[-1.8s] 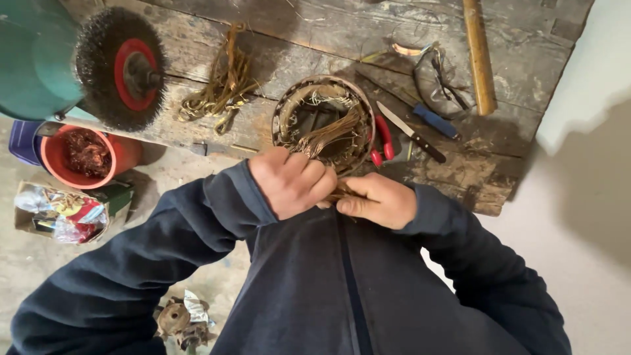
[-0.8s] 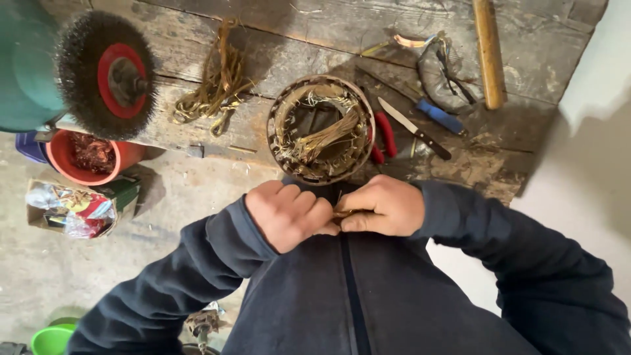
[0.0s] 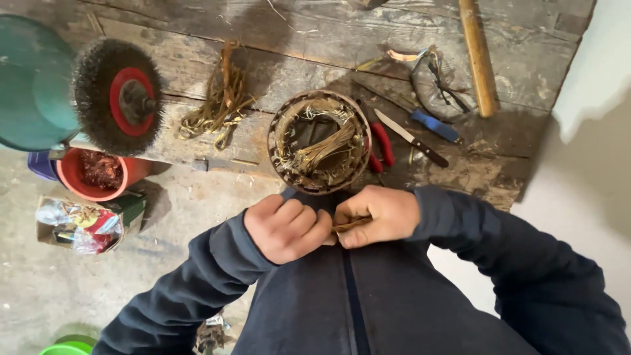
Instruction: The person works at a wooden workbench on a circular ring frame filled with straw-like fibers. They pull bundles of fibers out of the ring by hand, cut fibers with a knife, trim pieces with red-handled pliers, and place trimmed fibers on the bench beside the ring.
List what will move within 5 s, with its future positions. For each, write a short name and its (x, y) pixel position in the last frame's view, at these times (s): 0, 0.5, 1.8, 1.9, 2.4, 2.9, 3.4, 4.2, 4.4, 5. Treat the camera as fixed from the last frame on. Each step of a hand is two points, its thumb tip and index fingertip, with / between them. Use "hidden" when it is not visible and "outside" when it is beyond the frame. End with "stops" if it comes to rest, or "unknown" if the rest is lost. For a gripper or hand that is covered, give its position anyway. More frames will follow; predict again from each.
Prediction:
round metal ring frame (motor stator): (319, 142) (319, 142) (319, 142) (319, 142) (331, 140) (330, 135) (329, 124) (332, 131) stops
folded bundle of golden fibers: (345, 226) (340, 217) (249, 106) (257, 123) stops
bundle of golden fibers: (323, 148) (323, 148) (323, 148) (323, 148) (340, 146) (340, 143) (342, 141) (344, 142) (344, 141) (341, 124)
left hand: (322, 227)/(319, 213) (311, 226)/(316, 209) (252, 131)/(247, 115) (270, 138)/(266, 122) (320, 163)/(322, 139) (321, 159)/(325, 133) (316, 165)/(326, 124) (327, 163)/(335, 117) (327, 159)/(334, 114) (328, 140)/(333, 108)
right hand: (345, 246)/(341, 240) (334, 233)/(336, 232) (346, 190)/(324, 155) (348, 198)/(330, 159) (346, 204)/(334, 168) (354, 211)/(341, 173) (373, 169)/(372, 157) (364, 146)/(351, 126) (364, 143)/(354, 125) (352, 128)/(350, 111)

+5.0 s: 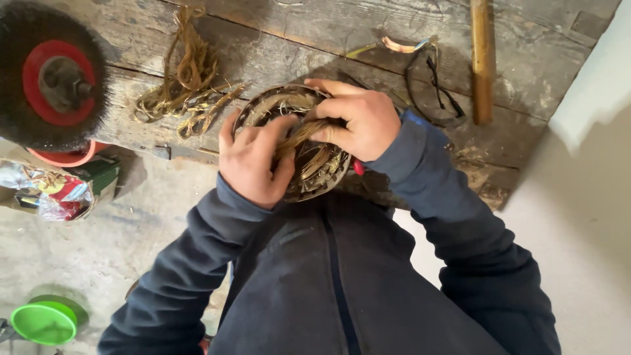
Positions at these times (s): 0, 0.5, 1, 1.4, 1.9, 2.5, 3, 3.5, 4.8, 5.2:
round metal ring frame (motor stator): (292, 143) (290, 140) (290, 137) (286, 133) (281, 137) (296, 144) (301, 148) (301, 148) (295, 157) (286, 160)
bundle of golden fibers: (304, 134) (303, 128) (299, 128) (299, 127) (302, 126) (313, 138) (312, 144) (311, 143) (296, 147) (296, 147)
left hand: (287, 154)/(292, 118) (278, 146)/(283, 122) (282, 153)/(283, 129) (282, 152)/(281, 129) (281, 153)/(284, 132) (296, 162)/(293, 139) (289, 164)/(287, 144) (286, 158)/(284, 139) (312, 203)/(305, 203) (313, 200)/(297, 205)
right hand: (318, 138)/(316, 116) (332, 189)/(325, 162) (338, 180)/(330, 167) (335, 177)/(334, 167) (317, 165)/(315, 150) (291, 198)/(303, 182) (296, 187)/(314, 192) (298, 180)/(326, 193) (311, 195)/(339, 204) (368, 177)/(382, 154)

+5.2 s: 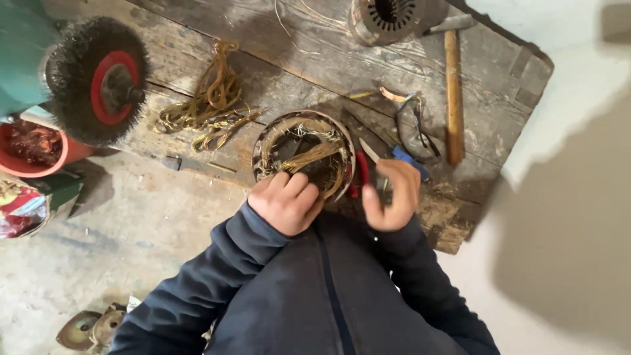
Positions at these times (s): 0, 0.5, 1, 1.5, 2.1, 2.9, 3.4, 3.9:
round metal ring frame (motor stator): (304, 158) (300, 158) (293, 158) (294, 155) (296, 153) (291, 152) (297, 158) (301, 160)
red-handled pliers: (360, 170) (357, 171) (406, 195) (381, 168) (368, 169) (373, 168) (375, 168) (346, 176)
bundle of golden fibers: (333, 179) (326, 181) (321, 183) (325, 176) (327, 174) (325, 171) (333, 179) (324, 183)
left hand: (320, 197)/(307, 199) (317, 174)/(312, 179) (316, 177)/(310, 176) (318, 182)/(312, 182) (317, 178)/(318, 171) (332, 174)/(313, 174) (332, 174)/(319, 179) (320, 184)/(319, 183)
right hand: (367, 185)/(381, 165) (348, 191)/(371, 159) (397, 227)/(381, 187) (399, 170)/(388, 134) (373, 175)/(384, 152) (389, 167)/(392, 128) (389, 163)/(398, 127) (351, 183)/(364, 161)

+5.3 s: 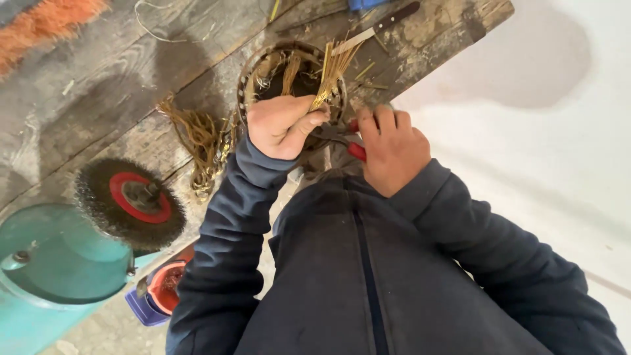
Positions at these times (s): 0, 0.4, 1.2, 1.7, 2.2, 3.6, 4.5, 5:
red-handled pliers: (348, 140) (349, 148) (342, 156) (336, 154) (351, 164) hidden (366, 71) (366, 71)
bundle of golden fibers: (325, 91) (325, 85) (310, 90) (306, 87) (251, 92) (319, 176) (335, 181) (325, 208)
left hand: (325, 115)/(322, 103) (322, 116)/(318, 101) (310, 120)/(314, 115) (305, 116)/(310, 110) (269, 127)/(286, 122) (328, 184)/(337, 178) (300, 237)/(263, 195) (343, 219)/(306, 178)
right hand: (359, 146)/(360, 111) (355, 157)/(369, 138) (351, 180)/(343, 153) (349, 159)/(352, 133) (359, 182)/(347, 140) (315, 172)/(293, 178) (363, 204)/(357, 180) (339, 213)/(335, 186)

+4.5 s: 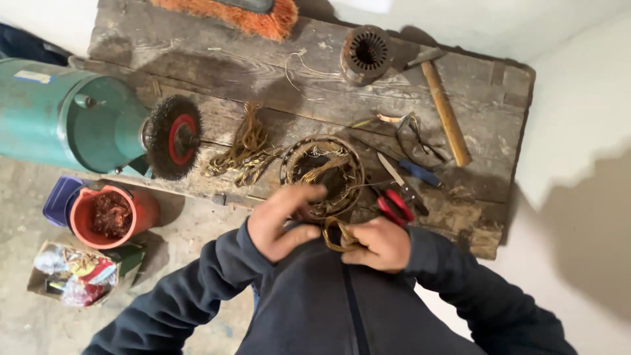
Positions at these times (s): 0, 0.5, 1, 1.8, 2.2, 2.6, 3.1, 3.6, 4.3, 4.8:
round metal ring frame (motor stator): (322, 177) (322, 177) (322, 177) (322, 177) (322, 177) (320, 187) (325, 190) (328, 190) (310, 204) (315, 195)
bundle of golden fibers: (337, 235) (320, 244) (335, 226) (320, 246) (245, 154) hidden hidden hidden hidden hidden
bundle of golden fibers: (324, 169) (324, 169) (324, 169) (324, 169) (324, 169) (324, 169) (341, 152) (343, 155) (323, 173) (310, 164)
left hand: (318, 231)/(320, 191) (324, 262)/(328, 215) (318, 231)/(319, 253) (310, 231)/(315, 222) (253, 164)/(234, 142) (286, 172)/(286, 148) (326, 161)/(336, 145) (328, 161)/(339, 144) (313, 224)/(308, 172) (309, 223)/(312, 179)
right hand: (345, 263)/(348, 249) (327, 255)/(338, 236) (336, 281)/(334, 254) (336, 241)/(352, 256) (367, 203)/(368, 191) (319, 200)/(325, 185) (320, 190)/(326, 179) (325, 184)/(332, 177) (329, 187)/(334, 191) (331, 183)/(338, 184)

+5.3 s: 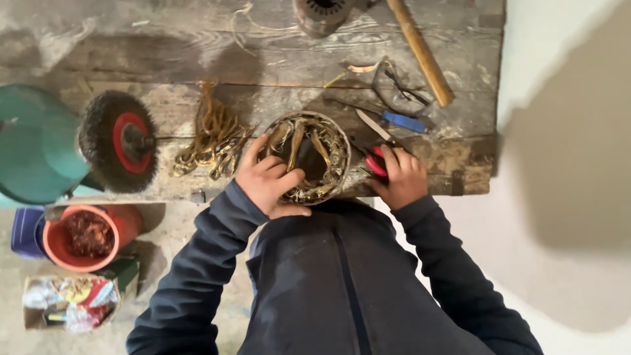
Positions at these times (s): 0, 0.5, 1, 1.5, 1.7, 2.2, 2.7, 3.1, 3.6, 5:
round metal ring frame (motor stator): (306, 158) (308, 156) (308, 155) (309, 154) (309, 155) (303, 155) (301, 161) (312, 161) (327, 173) (327, 173)
red-handled pliers: (375, 163) (404, 173) (388, 185) (356, 185) (358, 186) (363, 186) (359, 190) (360, 186) (383, 188) (379, 130)
bundle of golden fibers: (297, 146) hidden hidden hidden (322, 172) (316, 173) (322, 178) (329, 177) (339, 150) (371, 104)
left hand: (308, 213)/(299, 176) (318, 179)/(332, 162) (317, 174)/(327, 163) (318, 172)/(329, 160) (316, 170)/(328, 159) (313, 162)/(323, 151) (325, 169)/(324, 160) (332, 173)/(331, 166) (329, 139)/(327, 136) (348, 105)/(350, 111)
right hand: (368, 180)/(385, 147) (412, 183)/(397, 165) (392, 198)/(391, 158) (376, 184)/(374, 155) (380, 189)/(379, 180) (377, 206)/(369, 195) (371, 210)/(363, 183) (378, 185)/(370, 155) (392, 209)/(384, 170) (381, 134)/(367, 120)

